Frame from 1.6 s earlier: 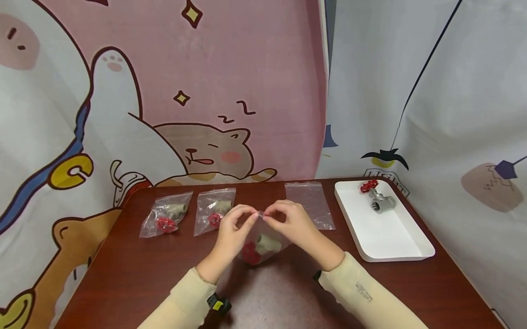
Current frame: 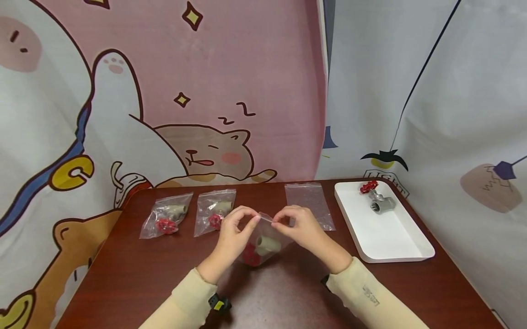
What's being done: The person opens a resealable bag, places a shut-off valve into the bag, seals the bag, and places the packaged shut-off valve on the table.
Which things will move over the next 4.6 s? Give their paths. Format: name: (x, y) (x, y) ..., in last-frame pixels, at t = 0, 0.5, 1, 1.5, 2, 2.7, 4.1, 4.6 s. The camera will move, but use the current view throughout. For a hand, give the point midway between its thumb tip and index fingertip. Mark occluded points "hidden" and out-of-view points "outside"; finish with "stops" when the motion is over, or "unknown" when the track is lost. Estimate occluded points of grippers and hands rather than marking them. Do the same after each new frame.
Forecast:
left hand: (265, 218) (264, 217) (264, 216) (264, 216) (266, 217) (263, 216) (259, 218) (256, 241)
right hand: (278, 224) (279, 224) (286, 225) (286, 226) (291, 228) (295, 231) (301, 232) (302, 232)

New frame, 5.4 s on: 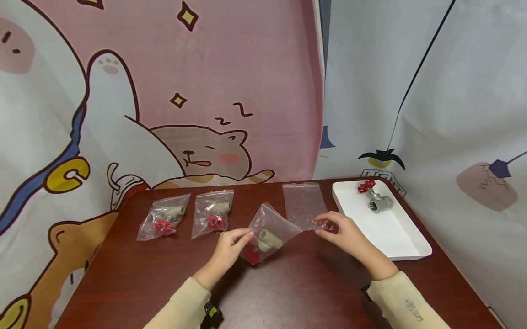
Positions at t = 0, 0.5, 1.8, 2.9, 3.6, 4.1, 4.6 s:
clear zip bag containing a beige valve with red handwheel: (265, 237) (264, 233) (261, 213) (260, 210) stops
clear resealable plastic bag: (307, 206) (307, 206) (307, 206) (307, 206) (307, 206) (307, 206) (309, 217)
left hand: (259, 234) (257, 228) (256, 206) (258, 205) (285, 199) (311, 232) (303, 234)
right hand: (322, 227) (374, 215) (432, 232) stops

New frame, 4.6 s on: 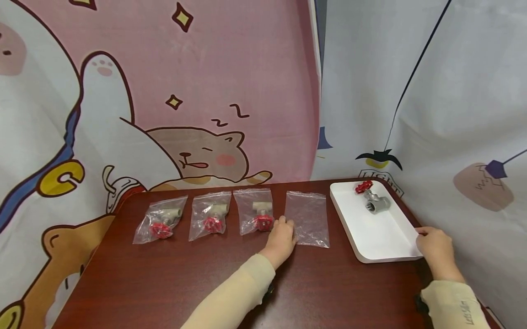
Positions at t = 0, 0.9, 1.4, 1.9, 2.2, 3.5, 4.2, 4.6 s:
clear resealable plastic bag: (307, 218) (310, 226) (312, 234) (289, 237) (277, 228) (239, 230) stops
left hand: (301, 235) (303, 227) (301, 224) (286, 221) (274, 214) (238, 213) (238, 218) (239, 219)
right hand: (429, 233) (429, 234) (430, 234) (429, 233) (429, 233) (406, 222) (294, 220) (277, 224)

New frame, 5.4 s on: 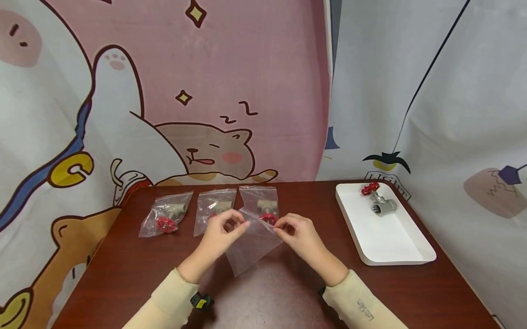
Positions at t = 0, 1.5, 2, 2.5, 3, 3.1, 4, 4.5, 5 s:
left hand: (251, 222) (258, 231) (249, 207) (252, 212) (254, 213) (255, 213) (265, 219) (255, 213) (250, 212)
right hand: (280, 230) (282, 222) (281, 224) (281, 227) (279, 225) (277, 224) (265, 235) (283, 222) (317, 201)

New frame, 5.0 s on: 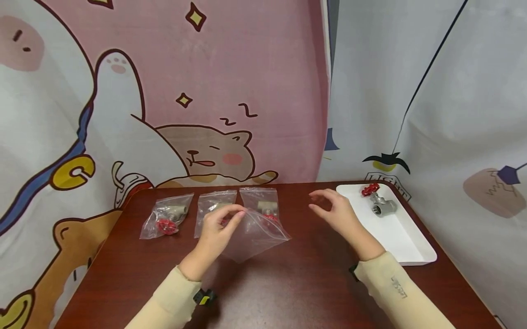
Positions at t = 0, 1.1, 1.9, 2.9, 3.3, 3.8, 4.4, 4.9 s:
clear resealable plastic bag: (251, 236) (247, 242) (246, 244) (245, 248) stops
silver metal shut-off valve with red handwheel: (380, 201) hidden hidden (370, 211) (369, 213) (371, 210) (364, 200) (339, 210)

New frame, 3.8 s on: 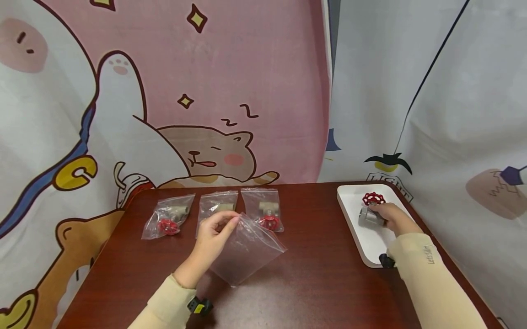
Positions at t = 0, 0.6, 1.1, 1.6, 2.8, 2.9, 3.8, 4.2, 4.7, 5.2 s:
silver metal shut-off valve with red handwheel: (372, 211) (365, 201) (340, 210) (319, 219) (296, 215) (294, 215) (280, 219) (281, 227) (278, 240) (276, 235)
left hand: (244, 219) (245, 220) (246, 221) (247, 220) (255, 210) (256, 211) (253, 210) (254, 210) (258, 214) (263, 219)
right hand: (379, 209) (371, 198) (345, 207) (328, 217) (304, 215) (302, 215) (287, 223) (287, 231) (286, 242) (283, 236)

